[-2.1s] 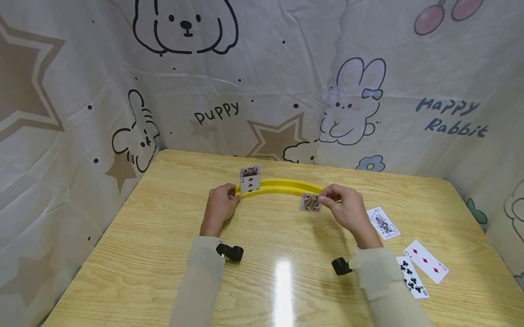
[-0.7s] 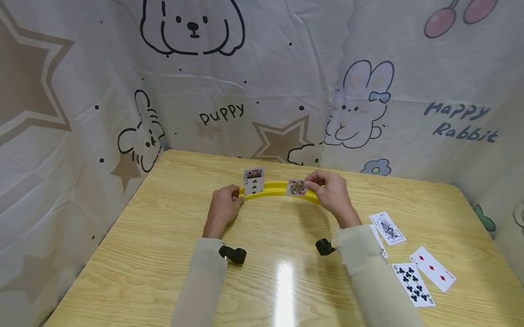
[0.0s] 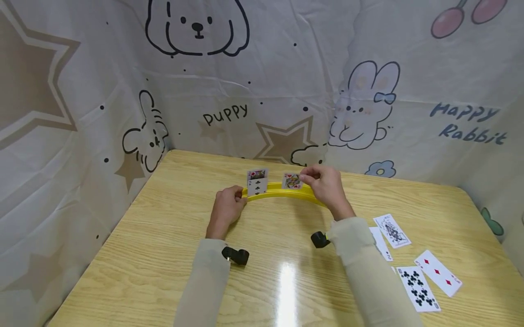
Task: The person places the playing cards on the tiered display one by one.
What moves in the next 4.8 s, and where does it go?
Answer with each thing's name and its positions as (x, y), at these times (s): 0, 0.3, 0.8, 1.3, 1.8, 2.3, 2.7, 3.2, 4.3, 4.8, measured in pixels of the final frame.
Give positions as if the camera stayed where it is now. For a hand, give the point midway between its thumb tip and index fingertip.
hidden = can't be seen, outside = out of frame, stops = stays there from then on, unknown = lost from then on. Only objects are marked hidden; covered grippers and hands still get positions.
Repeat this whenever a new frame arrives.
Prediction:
queen of hearts card: (292, 182) (290, 179) (286, 175) stops
right hand: (299, 176) (297, 173) (294, 170) (292, 169) (291, 169) (289, 170) (289, 171) (297, 171) (335, 190) (348, 196)

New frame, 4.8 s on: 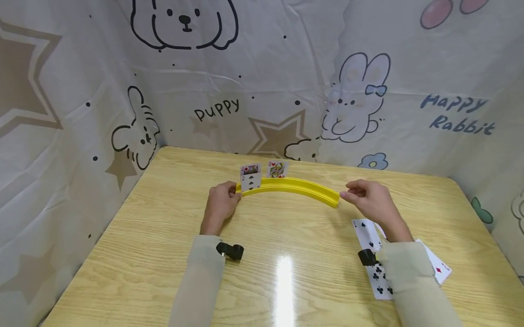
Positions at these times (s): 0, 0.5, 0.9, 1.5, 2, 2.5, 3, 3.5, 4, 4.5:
right hand: (340, 190) (352, 197) (359, 203) (362, 214) (363, 220) (364, 222) (364, 222) (365, 222) (367, 215) (366, 208)

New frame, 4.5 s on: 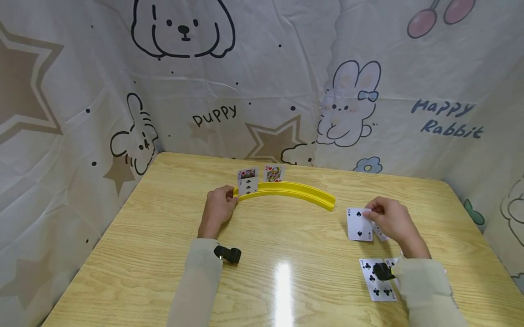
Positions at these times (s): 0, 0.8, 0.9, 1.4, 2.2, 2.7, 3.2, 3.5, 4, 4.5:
two of spades card: (360, 224) (345, 209) (343, 207) (332, 201) (311, 189) (304, 186) (296, 184) (291, 183) (280, 182) (274, 183)
right hand: (361, 210) (350, 200) (348, 199) (338, 193) (318, 183) (311, 180) (302, 178) (298, 177) (288, 177) (282, 177)

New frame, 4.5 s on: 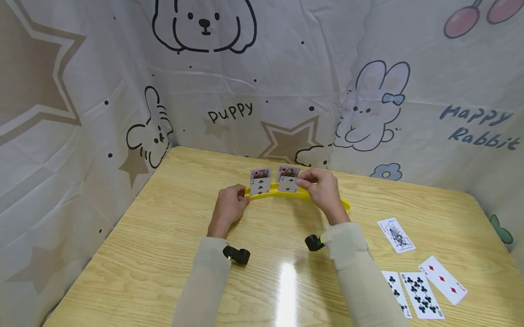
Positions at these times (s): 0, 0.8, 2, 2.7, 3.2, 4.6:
right hand: (296, 179) (293, 182) (303, 183) (318, 192) (330, 200) (357, 228)

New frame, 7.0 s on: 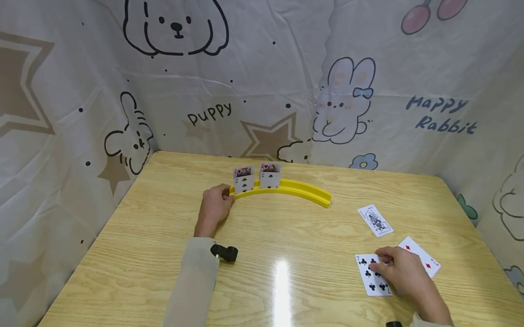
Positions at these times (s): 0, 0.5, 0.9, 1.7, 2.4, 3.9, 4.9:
seven of clubs card: (373, 275) (373, 276) (374, 275) (369, 256) (359, 238) (335, 205) (322, 193)
right hand: (368, 257) (370, 258) (370, 256) (370, 238) (364, 226) (343, 198) (330, 187)

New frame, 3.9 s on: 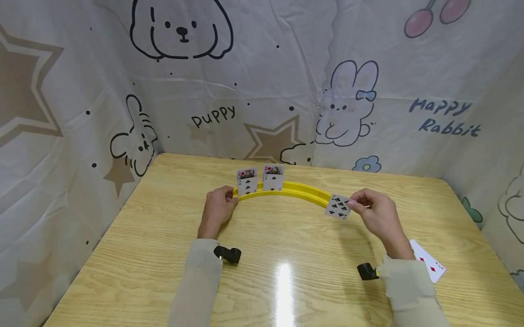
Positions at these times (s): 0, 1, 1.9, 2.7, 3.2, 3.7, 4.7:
seven of clubs card: (338, 207) (325, 195) (311, 182) (305, 176) stops
right hand: (346, 200) (334, 190) (319, 177) (311, 171) stops

